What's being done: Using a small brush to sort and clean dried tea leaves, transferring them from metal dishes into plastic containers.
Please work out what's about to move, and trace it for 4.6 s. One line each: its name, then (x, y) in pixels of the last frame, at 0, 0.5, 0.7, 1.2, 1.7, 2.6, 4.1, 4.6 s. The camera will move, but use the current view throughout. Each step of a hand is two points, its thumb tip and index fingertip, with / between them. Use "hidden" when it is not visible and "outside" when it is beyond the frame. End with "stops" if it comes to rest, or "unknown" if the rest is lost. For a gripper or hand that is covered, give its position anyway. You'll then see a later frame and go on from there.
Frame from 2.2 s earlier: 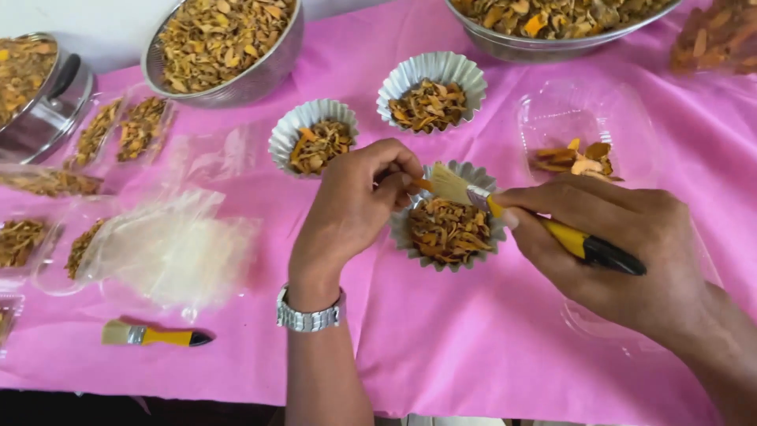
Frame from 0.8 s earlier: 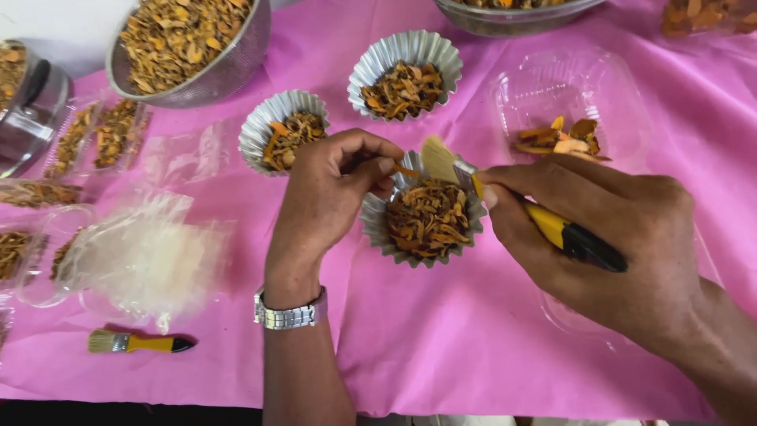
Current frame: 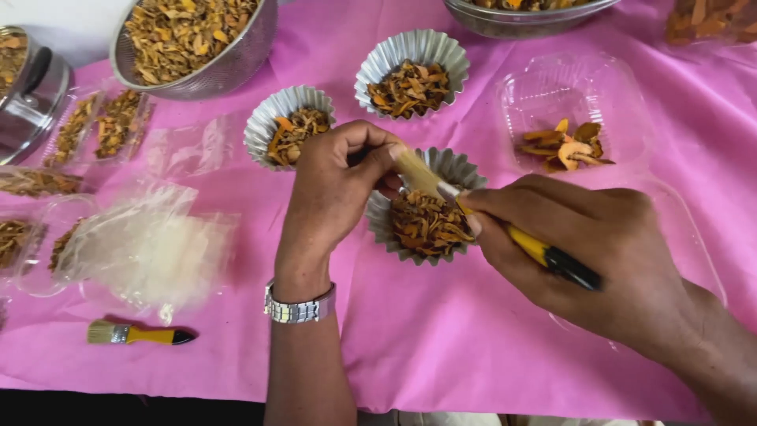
yellow and black paintbrush: (497, 222) (500, 224) (592, 153) (706, 74) (585, 157) (537, 220) (542, 222) (522, 245)
dried orange-brown leaf piece: (408, 167) (406, 163) (405, 161) hidden hidden (539, 121) stops
left hand: (401, 149)/(405, 157) (405, 151)/(407, 158) (400, 144)/(408, 144) (534, 95)/(546, 96) (412, 180)/(411, 193) (387, 193)/(406, 195) (401, 179)/(420, 166) (407, 156)/(405, 165)
right hand: (481, 220)/(473, 203) (483, 218)/(474, 207) (589, 134)/(567, 143) (708, 53)/(684, 52) (557, 137)/(553, 134) (511, 200)/(512, 197) (519, 216)/(504, 193) (492, 231)/(489, 218)

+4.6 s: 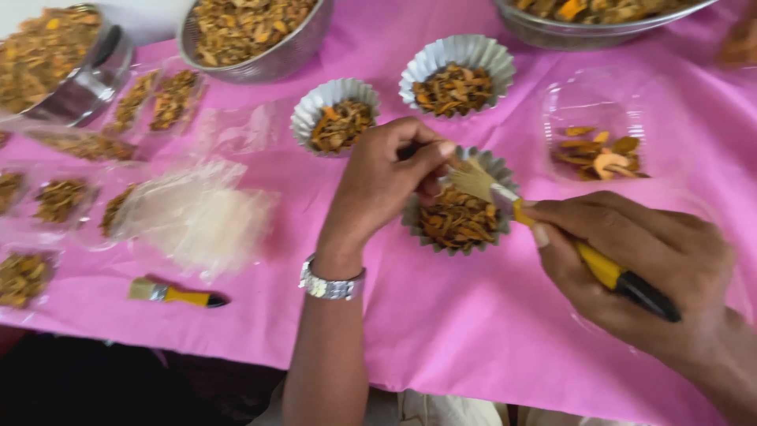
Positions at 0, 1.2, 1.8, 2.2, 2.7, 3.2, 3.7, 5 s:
yellow and black paintbrush: (561, 240) (545, 233) (709, 132) (753, 112) (679, 151) (662, 162) (631, 182) (583, 211)
dried orange-brown leaf piece: (455, 160) hidden (485, 143) hidden hidden hidden hidden hidden
left hand: (452, 150)/(449, 159) (449, 157)/(447, 172) (480, 133)/(479, 142) (587, 122)/(586, 140) (430, 223)/(435, 231) (436, 210)/(441, 214) (432, 205)/(447, 214) (452, 194)/(459, 197)
right hand: (532, 225)/(530, 212) (530, 226)/(529, 214) (699, 115)/(688, 109) (752, 93)/(744, 87) (673, 128)/(665, 127) (649, 139)/(644, 134) (613, 165)/(619, 163) (562, 198)/(562, 190)

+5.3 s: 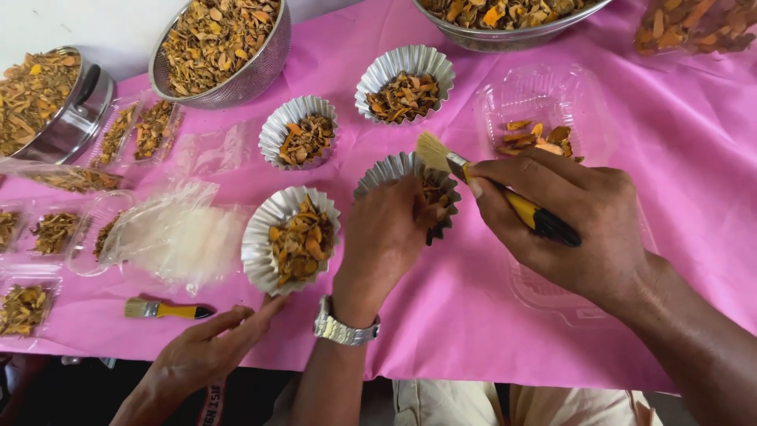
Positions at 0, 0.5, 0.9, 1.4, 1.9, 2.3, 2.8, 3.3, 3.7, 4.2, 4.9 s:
yellow and black paintbrush: (497, 192) (489, 204) (492, 211) (488, 213) (492, 199) (477, 213) (523, 181) (630, 105) (578, 136) (512, 180) (499, 197)
left hand: (422, 204)/(415, 215) (402, 173)/(409, 172) (392, 166)/(395, 160) (382, 163)/(387, 154) (384, 162)/(395, 152) (390, 154)/(399, 161) (392, 142)/(397, 144) (482, 130)/(495, 152) (412, 207)/(417, 213) (414, 209)/(418, 197) (412, 192)/(408, 197)
right hand: (481, 182)/(480, 175) (473, 201)/(471, 184) (466, 212)/(463, 189) (466, 205)/(464, 193) (477, 196)/(472, 182) (460, 210)/(457, 193) (515, 175)/(503, 163) (627, 87)/(616, 80) (567, 119)/(563, 111) (491, 172)/(494, 160) (478, 185)/(479, 177)

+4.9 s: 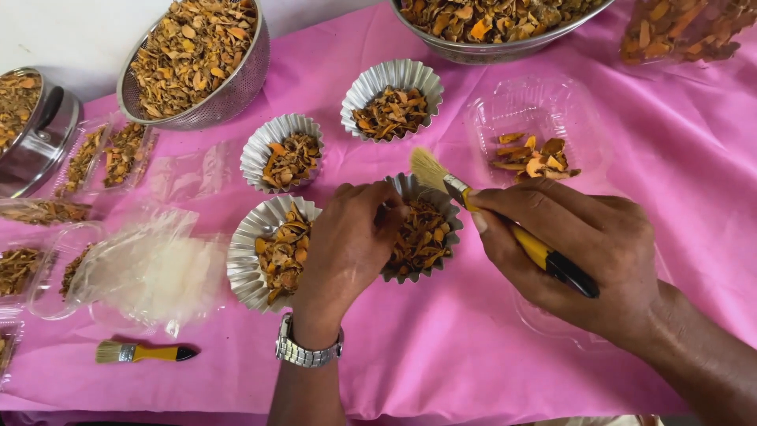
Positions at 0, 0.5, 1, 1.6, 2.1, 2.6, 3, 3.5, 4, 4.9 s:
yellow and black paintbrush: (503, 226) (493, 235) (476, 240) (485, 248) (481, 236) (502, 234) (489, 233) (615, 115) (607, 124) (506, 206)
left hand: (404, 215)/(400, 221) (405, 200)/(401, 211) (382, 183)/(385, 189) (377, 182)/(380, 190) (376, 182)/(370, 191) (391, 190)/(392, 177) (396, 193)/(392, 179) (496, 154)/(519, 162) (423, 235)/(433, 240) (394, 223)/(414, 220)
right hand: (479, 213)/(481, 206) (472, 230)/(469, 214) (469, 249)/(461, 226) (467, 247)/(464, 230) (467, 238)/(460, 217) (479, 223)/(480, 210) (465, 239)/(461, 222) (612, 100)/(607, 93) (602, 107)/(600, 105) (483, 196)/(484, 185)

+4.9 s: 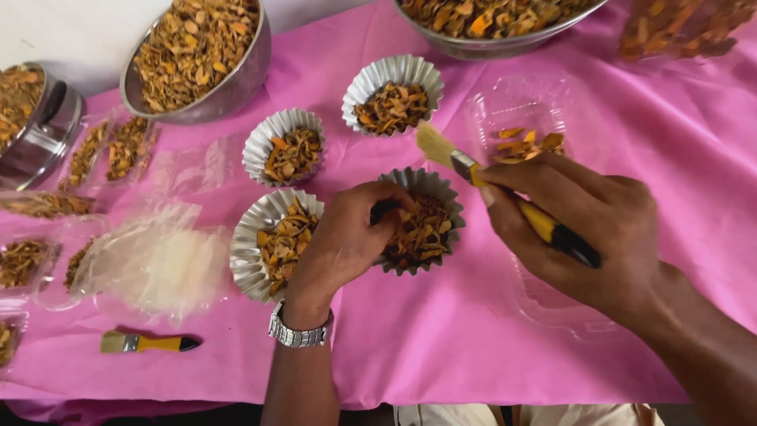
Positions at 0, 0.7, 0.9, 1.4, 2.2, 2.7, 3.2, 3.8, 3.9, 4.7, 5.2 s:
yellow and black paintbrush: (507, 196) (503, 214) (500, 217) (478, 242) (626, 101) (600, 123) (556, 157) (487, 228) (500, 232) (578, 145) (620, 99)
dried orange-brown leaf piece: hidden (412, 214) (404, 198) (392, 178) hidden hidden hidden hidden hidden hidden hidden
left hand: (397, 215)/(416, 212) (400, 214)/(415, 207) (401, 197)/(406, 202) (387, 176)/(387, 189) (543, 147)/(546, 154) (420, 210)/(415, 210) (401, 189)/(414, 185) (398, 171)/(402, 163) (395, 175)/(400, 166) (410, 168)/(420, 157) (509, 131)/(507, 155)
right hand: (485, 187)/(487, 175) (482, 200)/(482, 195) (478, 203)/(478, 198) (461, 237)/(456, 224) (630, 88)/(625, 84) (595, 108)/(596, 102) (540, 151)/(540, 141) (476, 225)/(471, 216) (478, 224)/(474, 213) (571, 126)/(564, 123) (627, 89)/(618, 88)

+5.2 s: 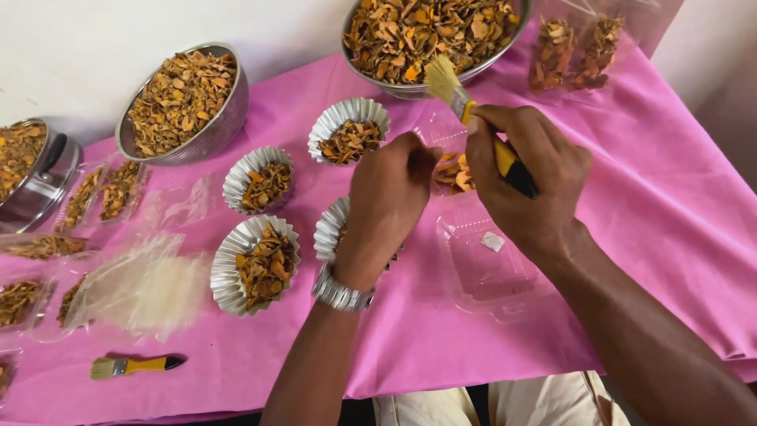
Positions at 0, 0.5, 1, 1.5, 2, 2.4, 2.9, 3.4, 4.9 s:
yellow and black paintbrush: (481, 129) (471, 139) (464, 143) (464, 151) (428, 201) (411, 227) (410, 232) (401, 237) (431, 208)
dried orange-brown leaf piece: hidden hidden hidden hidden hidden (351, 212) (348, 211) (344, 210) (353, 191)
right hand: (485, 122)/(477, 121) (470, 128)/(463, 129) (462, 131)/(458, 133) (457, 144)/(452, 138) (413, 199)/(411, 191) (395, 227)/(392, 219) (396, 235)/(390, 221) (394, 239)/(389, 227) (417, 197)/(412, 191)

